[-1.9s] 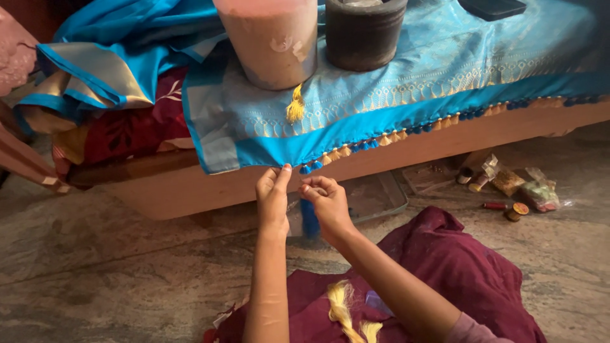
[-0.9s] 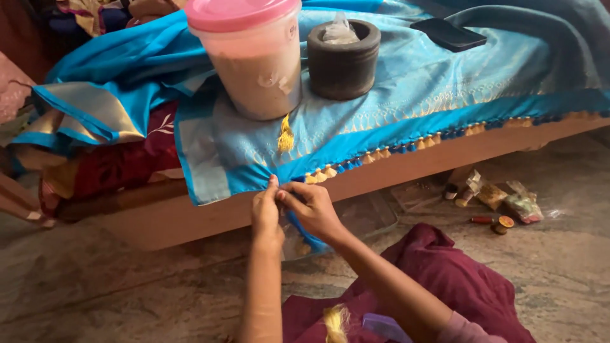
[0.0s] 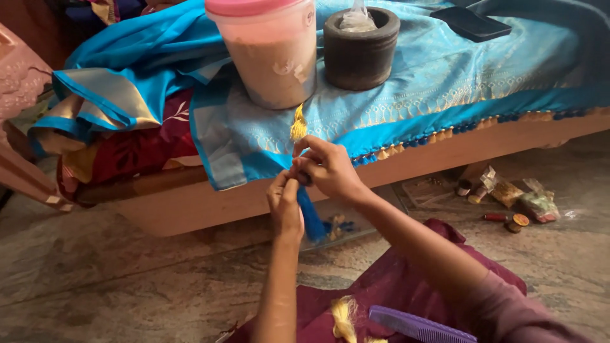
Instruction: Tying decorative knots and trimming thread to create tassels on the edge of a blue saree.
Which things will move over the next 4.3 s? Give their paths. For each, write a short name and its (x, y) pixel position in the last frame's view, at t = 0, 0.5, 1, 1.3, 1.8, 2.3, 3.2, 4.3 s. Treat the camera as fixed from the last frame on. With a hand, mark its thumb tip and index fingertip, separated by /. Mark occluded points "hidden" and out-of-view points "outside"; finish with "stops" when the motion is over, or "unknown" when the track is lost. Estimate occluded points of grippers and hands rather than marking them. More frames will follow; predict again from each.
blue thread bundle: (308, 210) (316, 210) (306, 159) (303, 135) (314, 141) (311, 201) (305, 183) (308, 198)
purple plastic comb: (421, 327) (421, 327) (421, 327) (421, 327) (421, 327) (421, 327) (421, 327) (414, 307)
left hand: (296, 175)/(305, 177) (299, 175)/(309, 175) (296, 179)/(312, 169) (295, 176)/(311, 171) (304, 178)/(299, 164) (301, 181)/(292, 183) (299, 175)/(304, 180) (301, 169)/(307, 169)
right hand: (296, 161)/(295, 158) (299, 155)/(297, 152) (313, 75)/(311, 70) (313, 38)/(315, 37) (334, 65)/(337, 65) (318, 248)/(319, 249) (305, 186)/(299, 190) (399, 291)/(394, 273)

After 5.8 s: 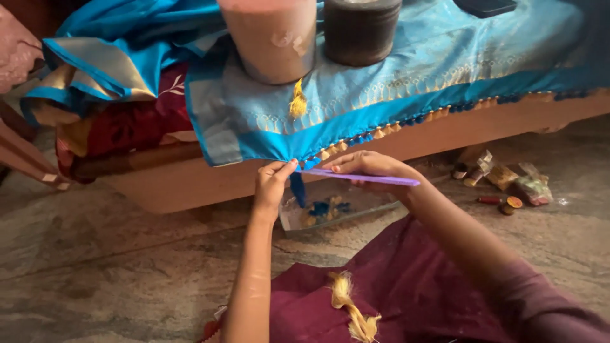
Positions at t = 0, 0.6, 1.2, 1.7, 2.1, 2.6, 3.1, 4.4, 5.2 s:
purple plastic comb: (360, 177) (407, 283) stops
left hand: (294, 162)/(299, 169) (296, 169)/(305, 170) (283, 168)/(287, 164) (300, 170)/(300, 170) (285, 163)/(289, 165) (294, 167)/(297, 169) (287, 170)/(292, 172) stops
right hand: (334, 167)/(322, 170) (369, 239)/(364, 235) (294, 168)/(289, 176) (300, 159)/(300, 168) (293, 172)/(288, 178) (315, 164)/(311, 162) (303, 108)/(296, 110) (302, 109)/(298, 112) (307, 121)/(302, 123)

